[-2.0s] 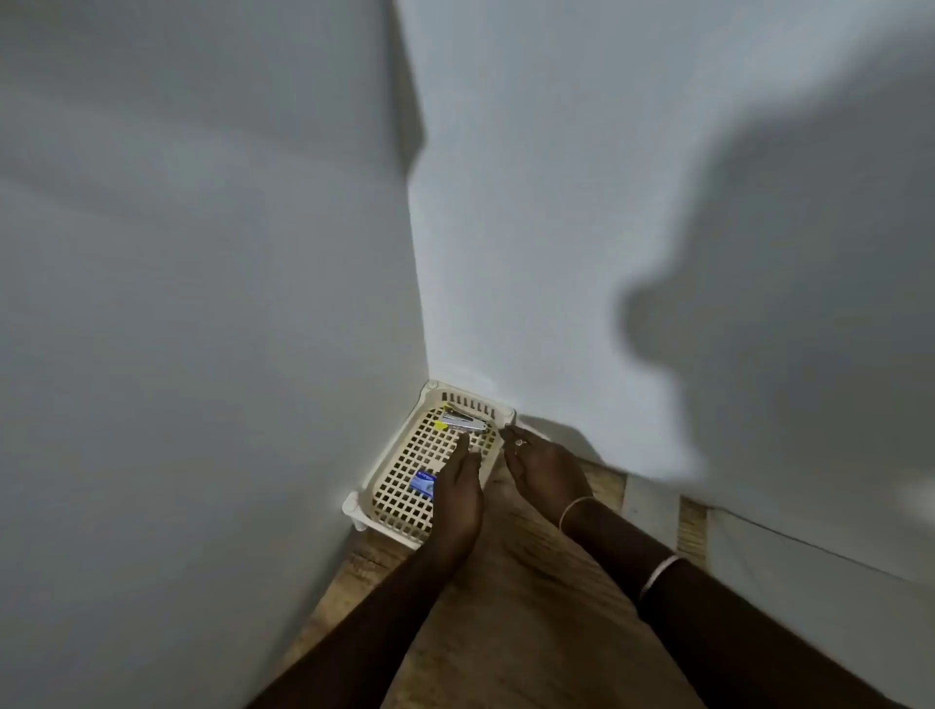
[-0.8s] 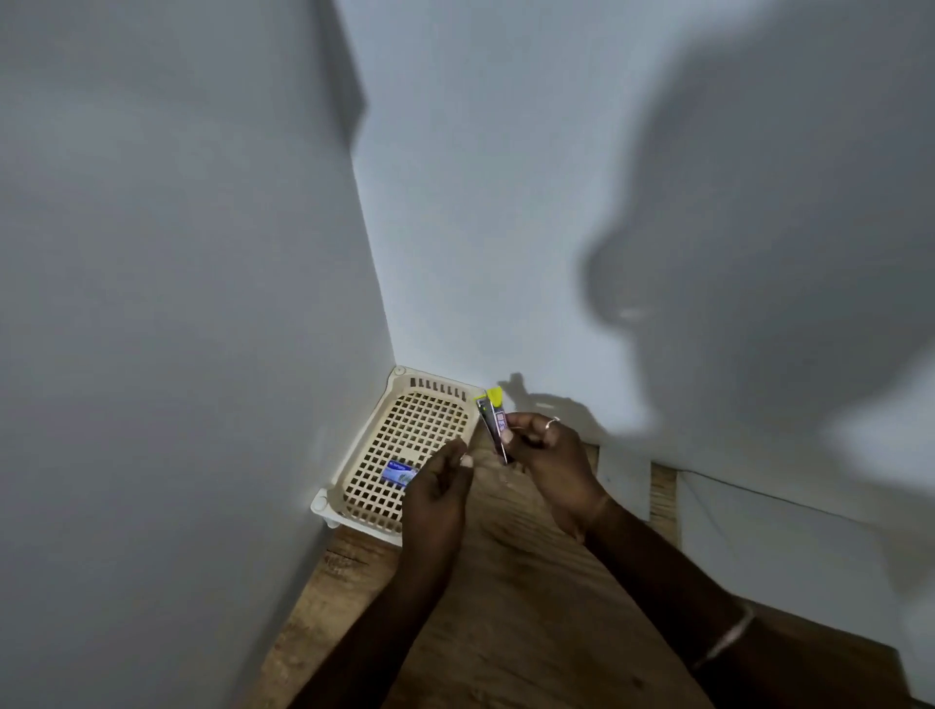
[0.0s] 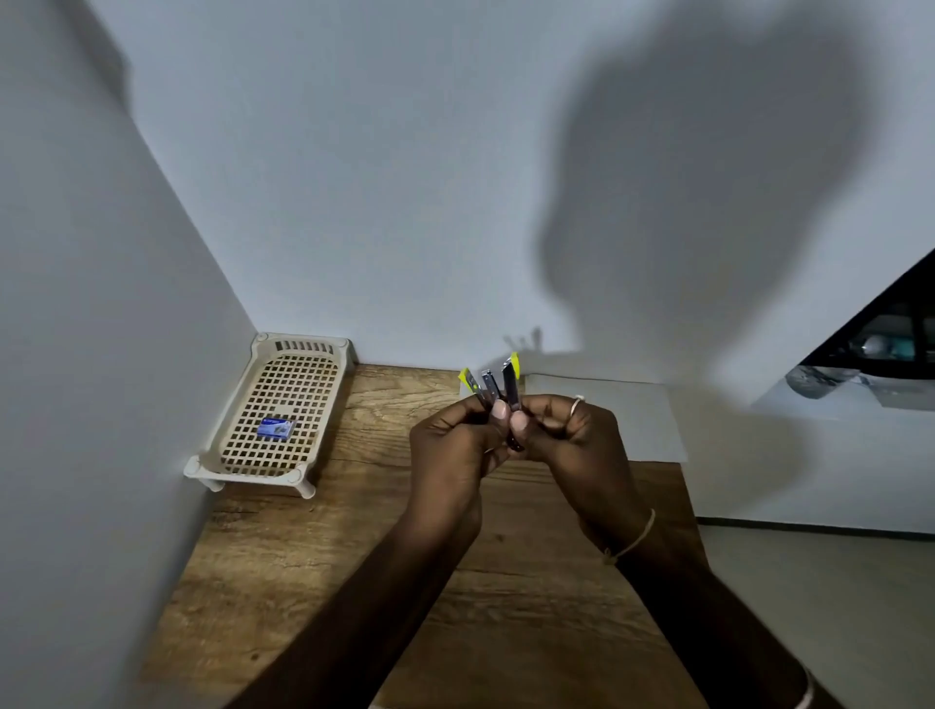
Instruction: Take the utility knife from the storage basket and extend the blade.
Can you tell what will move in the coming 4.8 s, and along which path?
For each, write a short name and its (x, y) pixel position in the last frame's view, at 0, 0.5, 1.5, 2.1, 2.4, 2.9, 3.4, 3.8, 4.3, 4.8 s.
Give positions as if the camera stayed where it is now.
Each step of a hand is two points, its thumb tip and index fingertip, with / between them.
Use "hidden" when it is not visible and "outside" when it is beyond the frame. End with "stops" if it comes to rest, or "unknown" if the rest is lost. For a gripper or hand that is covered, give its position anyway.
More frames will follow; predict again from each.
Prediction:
small metal stapler with yellow tips: (497, 395) (509, 398) (437, 401) (470, 403) (481, 413) (482, 423) (487, 430) (466, 402) (498, 436) (503, 444)
left hand: (508, 421)/(516, 404) (479, 377)/(485, 374) (417, 383)/(425, 375) (445, 378)/(453, 366) (458, 389)/(469, 366) (458, 394)/(473, 382) (464, 414)/(468, 390) (465, 417)/(461, 384) (475, 430)/(479, 400) (480, 430)/(488, 405)
right hand: (508, 414)/(498, 402) (535, 403)/(523, 389) (489, 368)/(491, 351) (482, 352)/(461, 345) (458, 359)/(423, 342) (466, 369)/(425, 367) (449, 409)/(458, 389) (446, 397)/(462, 392) (464, 412)/(472, 398) (469, 424)/(472, 406)

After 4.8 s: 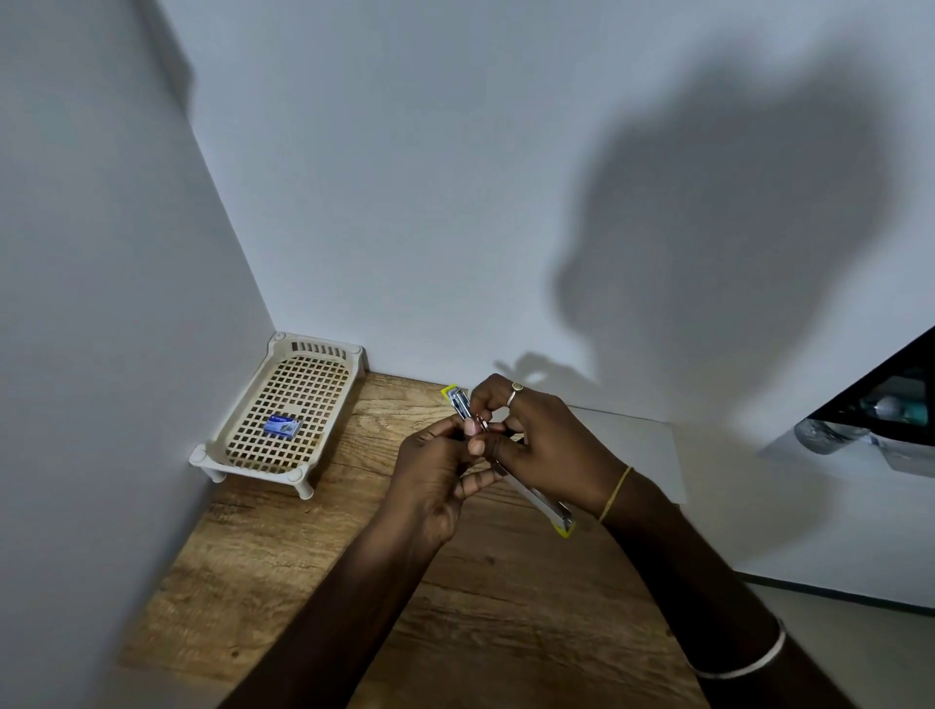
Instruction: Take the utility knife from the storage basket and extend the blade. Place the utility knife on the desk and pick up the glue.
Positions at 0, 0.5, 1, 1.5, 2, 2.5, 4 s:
small metal stapler with yellow tips: (504, 463) (485, 440) (484, 442) (491, 461) (480, 528) stops
left hand: (483, 448)/(492, 424) (482, 464)/(492, 431) (474, 417)/(479, 408) (461, 432)/(464, 421) (452, 532)/(448, 508) (448, 535)/(447, 517) (266, 427)/(275, 411)
right hand: (472, 440)/(478, 423) (470, 442)/(488, 430) (495, 426)/(512, 406) (505, 479)/(512, 443) (514, 539)/(512, 522) (505, 543)/(503, 532) (335, 437)/(339, 430)

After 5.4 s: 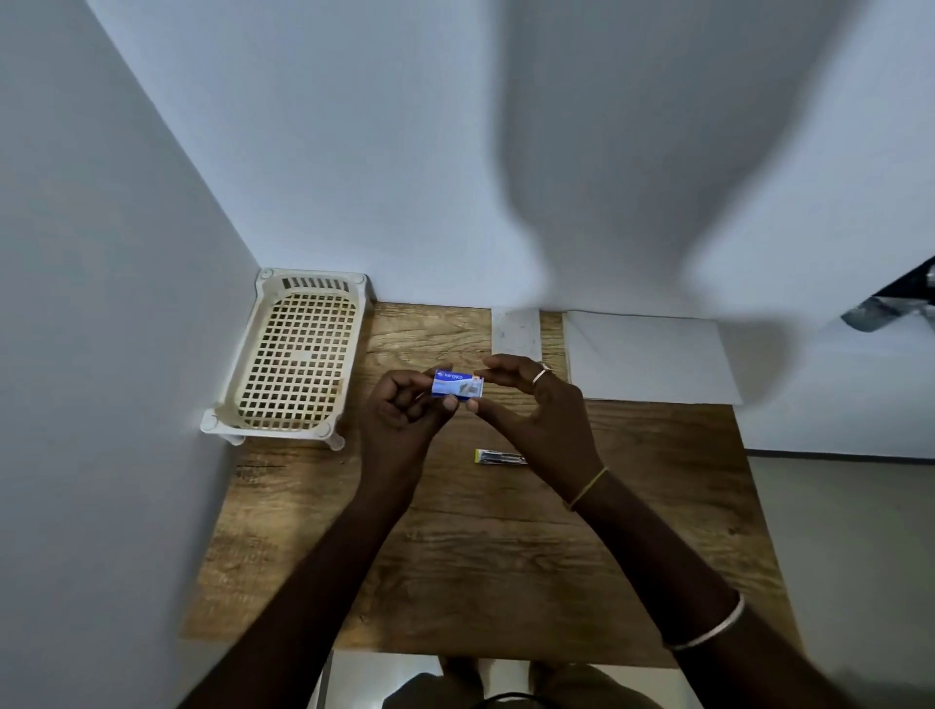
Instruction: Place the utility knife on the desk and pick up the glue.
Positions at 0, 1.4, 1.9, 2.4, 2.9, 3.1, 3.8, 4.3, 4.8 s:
small blue staple box: (457, 386) (512, 393) (506, 402) (498, 404) (500, 410) (504, 415) stops
left hand: (455, 400)/(433, 386) (509, 404)/(484, 369) (502, 412)/(477, 379) (493, 417)/(468, 383) (494, 422)/(469, 387) (498, 428)/(474, 396) stops
right hand: (471, 404)/(486, 363) (558, 419)/(555, 396) (545, 426)/(548, 419) (530, 434)/(528, 410) (541, 429)/(536, 422) (536, 432)/(532, 424) (546, 430)/(544, 426) (546, 435)/(532, 428) (537, 433)/(528, 421)

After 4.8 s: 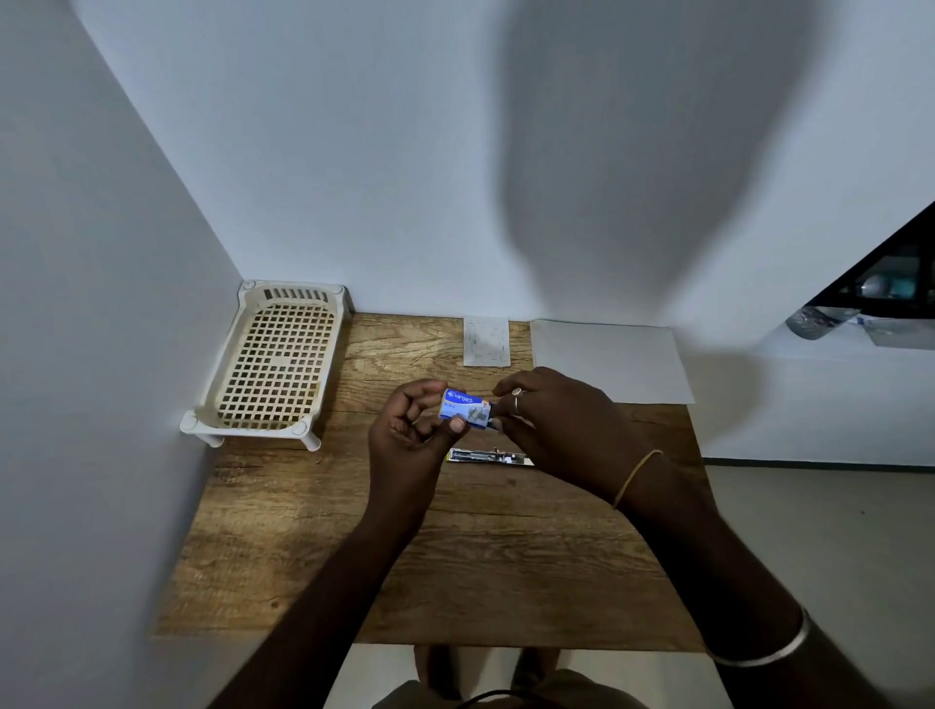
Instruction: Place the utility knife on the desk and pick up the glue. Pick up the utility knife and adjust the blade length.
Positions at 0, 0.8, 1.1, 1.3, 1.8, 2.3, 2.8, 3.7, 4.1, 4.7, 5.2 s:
small metal stapler with yellow tips: (503, 458) (503, 458) (503, 458) (503, 458) (503, 458) (503, 458) (503, 458) (503, 458) (503, 458) (476, 457) (471, 457)
small blue staple box: (465, 408) (461, 414) (464, 413) (462, 415) (458, 418) (451, 422) (438, 440) (441, 513) (439, 514) (447, 513) (447, 513)
left hand: (464, 418)/(442, 386) (459, 420)/(438, 393) (462, 422)/(441, 393) (462, 422)/(441, 393) (455, 425)/(435, 398) (449, 428)/(425, 405) (437, 449)/(418, 429) (439, 524)/(421, 502) (443, 524)/(421, 497) (445, 474)/(453, 452) (452, 478)/(457, 439)
right hand: (492, 417)/(486, 408) (494, 425)/(484, 421) (493, 425)/(485, 414) (489, 425)/(483, 416) (500, 429)/(490, 424) (493, 434)/(483, 426) (488, 437)/(488, 437) (466, 505)/(470, 505) (475, 494)/(477, 495) (484, 447)/(476, 433) (476, 450)/(469, 433)

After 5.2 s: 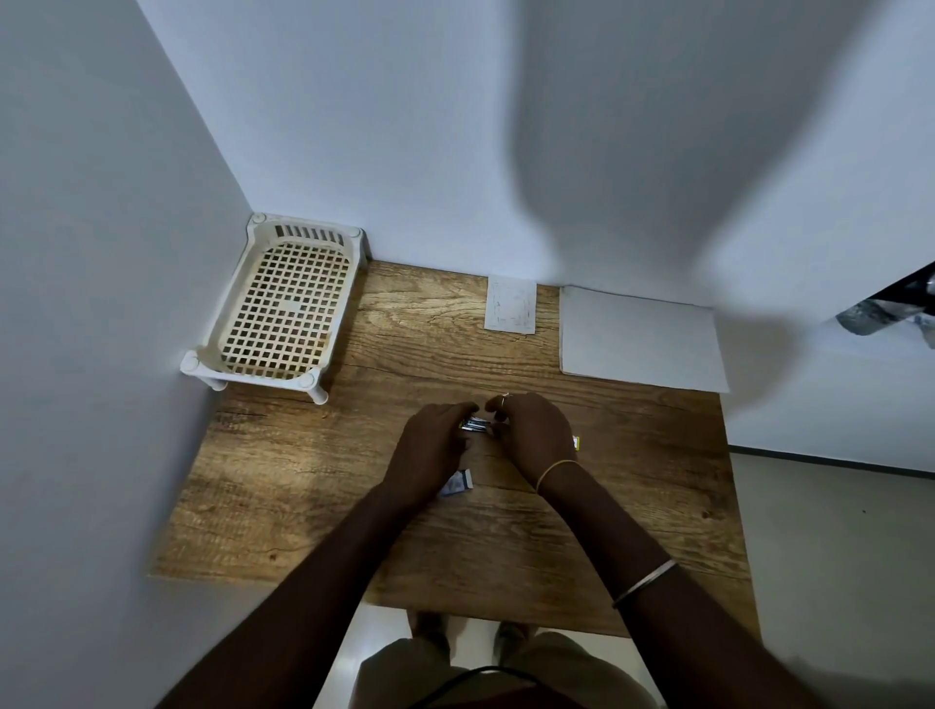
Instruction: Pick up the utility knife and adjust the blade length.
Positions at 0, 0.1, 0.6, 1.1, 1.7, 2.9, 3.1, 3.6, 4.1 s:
small metal stapler with yellow tips: (485, 427) (486, 426) (486, 426) (487, 427) (487, 427) (558, 273) (547, 278) (556, 289) (553, 305)
left hand: (464, 447)/(472, 407) (465, 445)/(474, 406) (466, 441)/(476, 405) (467, 442)/(474, 406) (463, 437)/(473, 404) (535, 276)/(547, 260) (531, 281)/(546, 266) (540, 291)/(554, 268) (544, 303)/(558, 282)
right hand: (492, 421)/(486, 402) (494, 419)/(485, 400) (493, 424)/(486, 404) (497, 427)/(496, 423) (497, 426)/(492, 414) (558, 294)/(571, 280) (561, 306)/(564, 288) (567, 311)/(567, 268) (569, 324)/(564, 289)

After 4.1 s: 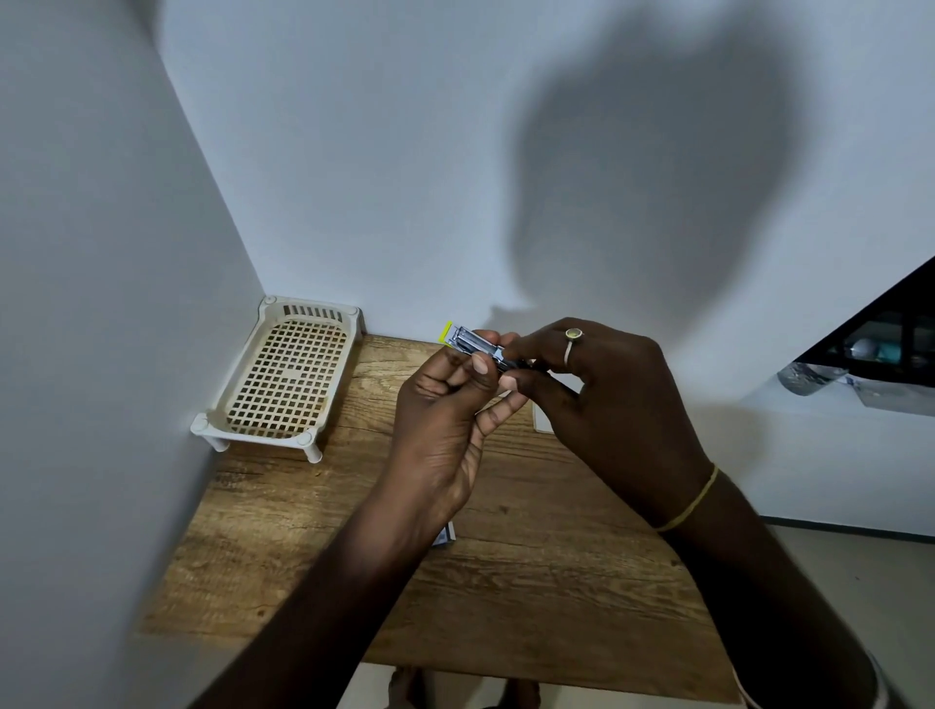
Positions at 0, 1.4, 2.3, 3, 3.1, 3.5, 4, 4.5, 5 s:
small metal stapler with yellow tips: (494, 354) (535, 422) (527, 439) (529, 458) (527, 461) (526, 467) (519, 469) stops
left hand: (496, 357)/(506, 342) (501, 390)/(512, 383) (498, 404)/(508, 401) (502, 413)/(513, 420) (502, 413)/(514, 419) (505, 416)/(518, 422) stops
right hand: (514, 371)/(509, 346) (526, 348)/(514, 348) (514, 393)/(498, 395) (507, 416)/(511, 414) (507, 417)/(511, 414) (513, 407)/(511, 409) (508, 405)/(498, 405) (508, 407)/(506, 411) (518, 406)/(510, 415)

